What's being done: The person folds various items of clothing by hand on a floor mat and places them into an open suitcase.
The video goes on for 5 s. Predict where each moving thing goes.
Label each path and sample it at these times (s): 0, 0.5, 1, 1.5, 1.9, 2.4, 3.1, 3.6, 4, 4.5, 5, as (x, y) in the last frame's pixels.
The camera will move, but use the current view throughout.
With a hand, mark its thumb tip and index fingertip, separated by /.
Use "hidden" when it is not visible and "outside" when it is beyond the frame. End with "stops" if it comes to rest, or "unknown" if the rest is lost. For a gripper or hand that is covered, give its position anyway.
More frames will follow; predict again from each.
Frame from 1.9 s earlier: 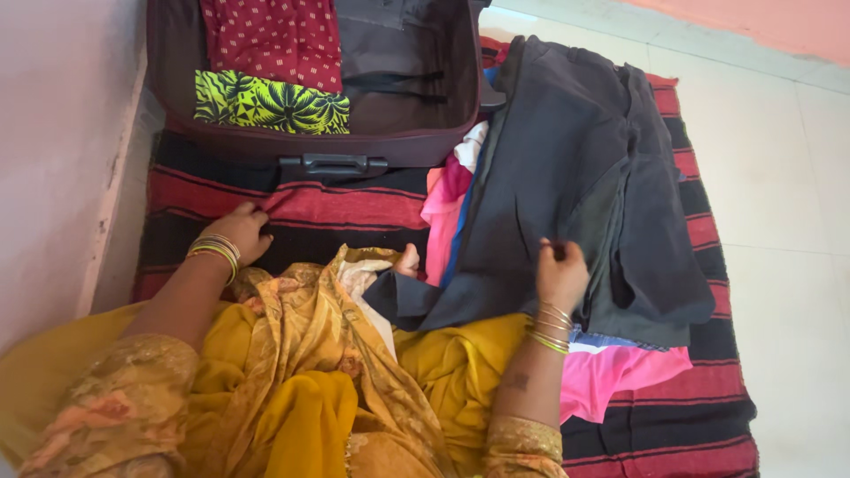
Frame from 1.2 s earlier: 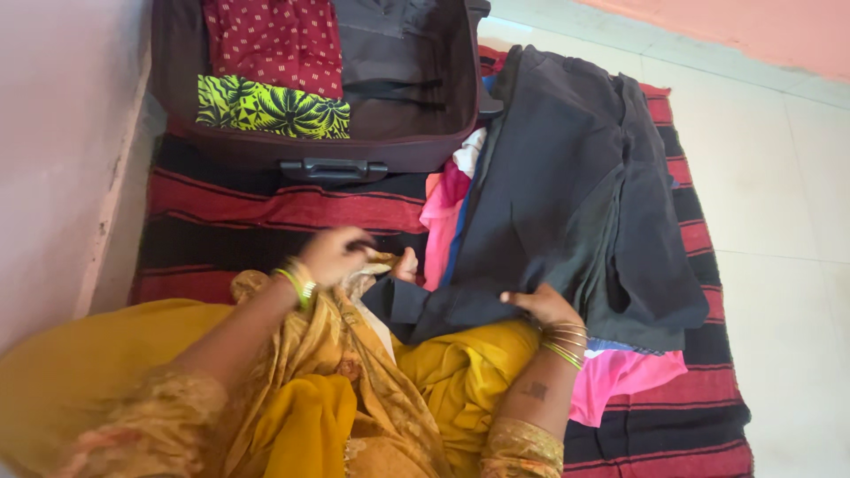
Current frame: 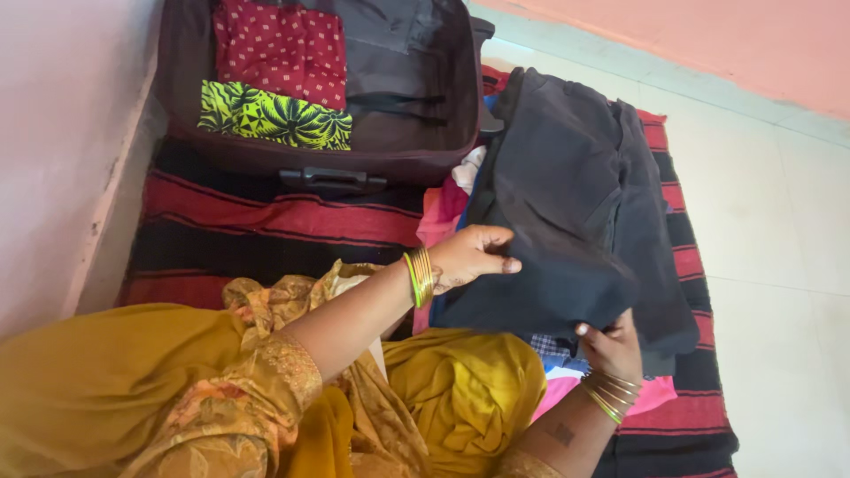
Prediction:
dark grey trousers: (568, 202) (567, 190) (588, 179) (564, 200) stops
left hand: (519, 266)/(497, 257) (527, 240)/(513, 242) (561, 239)/(560, 225) (479, 287)/(460, 274) (472, 305)/(467, 290) (464, 306)/(457, 293) (466, 325)/(481, 314) (472, 325)/(485, 312) (473, 319)/(479, 311) (456, 314)/(472, 299) (438, 313)/(430, 290)
right hand: (580, 327)/(600, 286) (591, 275)/(586, 270) (654, 277)/(650, 275) (548, 308)/(549, 314) (533, 328)/(534, 313) (529, 328)/(531, 322) (614, 334)/(634, 310) (611, 327)/(626, 312) (616, 330)/(641, 306) (677, 329)/(675, 349) (677, 326)/(660, 342)

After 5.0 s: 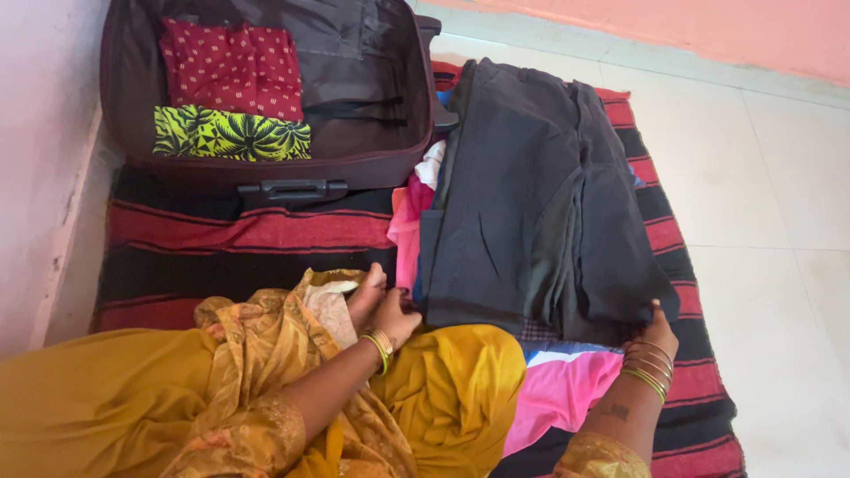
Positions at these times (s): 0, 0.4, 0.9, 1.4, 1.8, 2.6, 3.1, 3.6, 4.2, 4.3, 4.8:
dark grey trousers: (534, 190) (535, 191) (534, 191) (531, 188) (532, 190) (531, 188) (525, 187) (523, 200) (523, 203) (520, 204) (531, 189)
left hand: (419, 312)/(410, 290) (442, 308)/(431, 306) (448, 307)/(430, 282) (446, 309)/(424, 275) (443, 311)/(421, 276) (424, 317)/(431, 283) (437, 302)/(435, 290) (453, 305)/(455, 290) (449, 340)/(465, 333) (449, 339)/(460, 331) (445, 271)/(446, 270)
right hand: (656, 299)/(642, 317) (661, 300)/(672, 297) (656, 287)/(678, 293) (647, 302)/(636, 301) (648, 304)/(646, 313) (530, 325)/(524, 314) (528, 316)/(528, 303) (554, 316)/(562, 308) (561, 352)/(562, 334) (556, 352)/(553, 332) (522, 268)/(525, 282)

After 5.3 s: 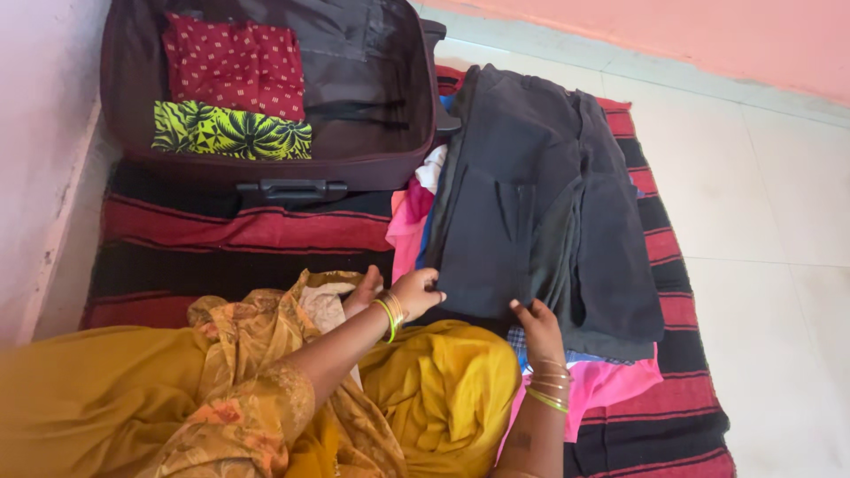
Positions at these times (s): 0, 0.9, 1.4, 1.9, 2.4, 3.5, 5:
left hand: (445, 297)/(437, 286) (435, 307)/(421, 300) (443, 316)/(432, 294) (443, 277)/(427, 274) (442, 257)/(423, 260) (465, 209)/(459, 204) (438, 331)/(453, 297)
right hand: (515, 305)/(514, 306) (507, 324)/(512, 328) (514, 327)/(512, 316) (523, 294)/(526, 296) (527, 279)/(521, 285) (522, 253)/(521, 238) (479, 246)/(509, 220)

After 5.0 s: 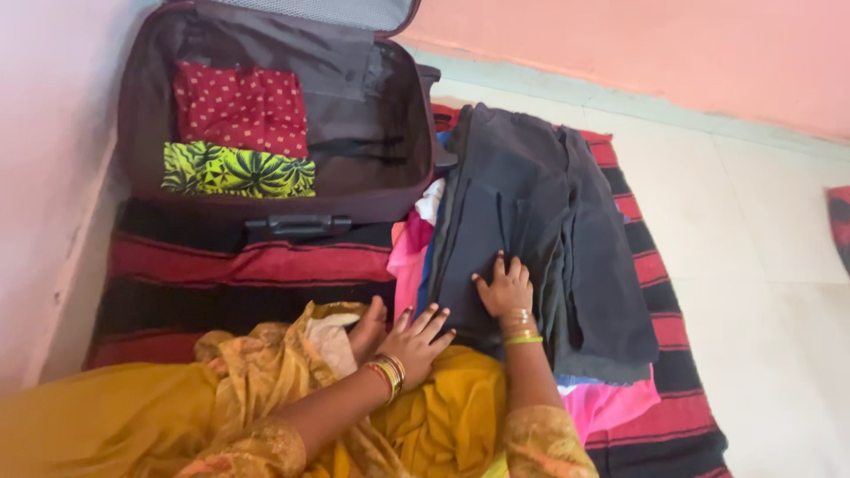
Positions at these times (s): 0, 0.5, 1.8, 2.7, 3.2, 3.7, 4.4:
dark grey trousers: (525, 219) (529, 226) (535, 229) (516, 223) (516, 218) (517, 220) (506, 229)
left hand: (438, 363)/(451, 329) (404, 399)/(412, 383) (401, 391)/(400, 382) (395, 393)/(395, 385) (433, 329)/(436, 311) (466, 296)/(467, 294) (438, 330)/(443, 319)
right hand: (474, 277)/(502, 251) (556, 281)/(565, 277) (653, 327)/(664, 329) (464, 303)/(456, 280) (494, 313)/(493, 294) (522, 321)/(520, 314) (513, 344)/(515, 331)

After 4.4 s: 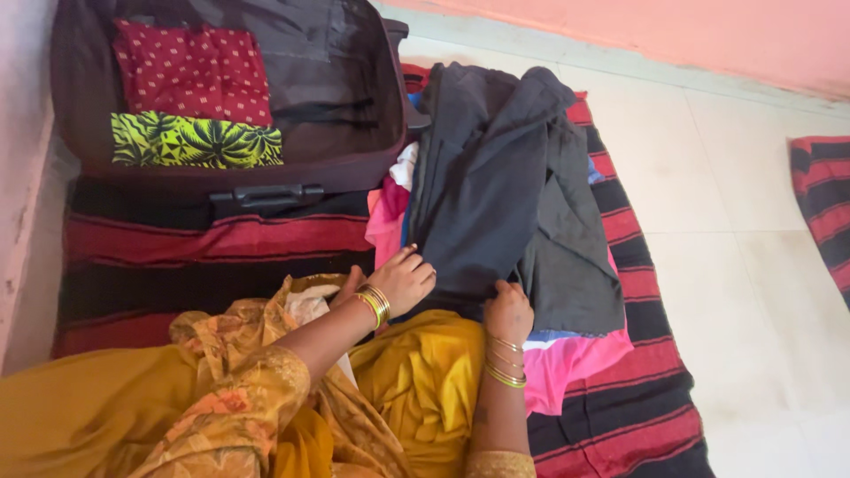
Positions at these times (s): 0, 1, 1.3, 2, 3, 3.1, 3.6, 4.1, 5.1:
dark grey trousers: (485, 183) (486, 178) (482, 181) (477, 165) (472, 166) (475, 170) (482, 180) (477, 188) (479, 190)
left hand: (422, 288)/(426, 277) (395, 308)/(420, 272) (396, 303)/(419, 267) (399, 289)/(418, 267) (396, 297)/(418, 264) (398, 299)/(419, 267) (405, 297)/(425, 266) stops
right hand: (496, 299)/(498, 285) (560, 127)/(572, 113) (534, 97)/(550, 83) (428, 74)/(455, 57) (498, 132)/(532, 116) (509, 158)/(546, 147) (502, 263)/(536, 266) (492, 283)/(512, 288) (483, 293)/(504, 289)

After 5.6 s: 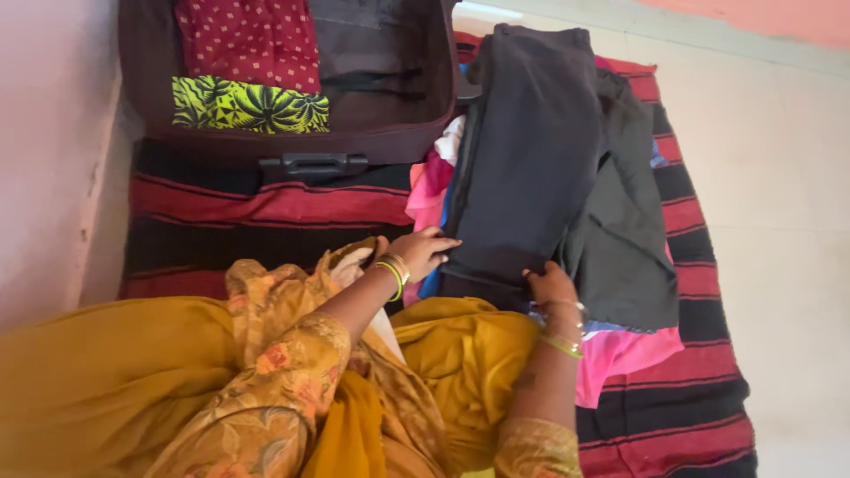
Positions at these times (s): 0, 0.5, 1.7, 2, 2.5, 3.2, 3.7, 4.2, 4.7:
left hand: (442, 259)/(458, 244) (449, 257)/(460, 251) (458, 261)/(465, 250) (469, 259)/(472, 245) (470, 250)/(477, 232) (467, 244)/(476, 228) (460, 276)/(461, 252) (463, 256)/(477, 229) (484, 265)/(493, 254)
right hand: (524, 272)/(542, 272) (527, 278)/(531, 285) (520, 277)/(538, 281) (526, 270)/(529, 280) (541, 262)/(536, 272) (556, 259)/(550, 255) (524, 270)/(529, 274) (543, 267)/(543, 259) (577, 290)/(570, 276)

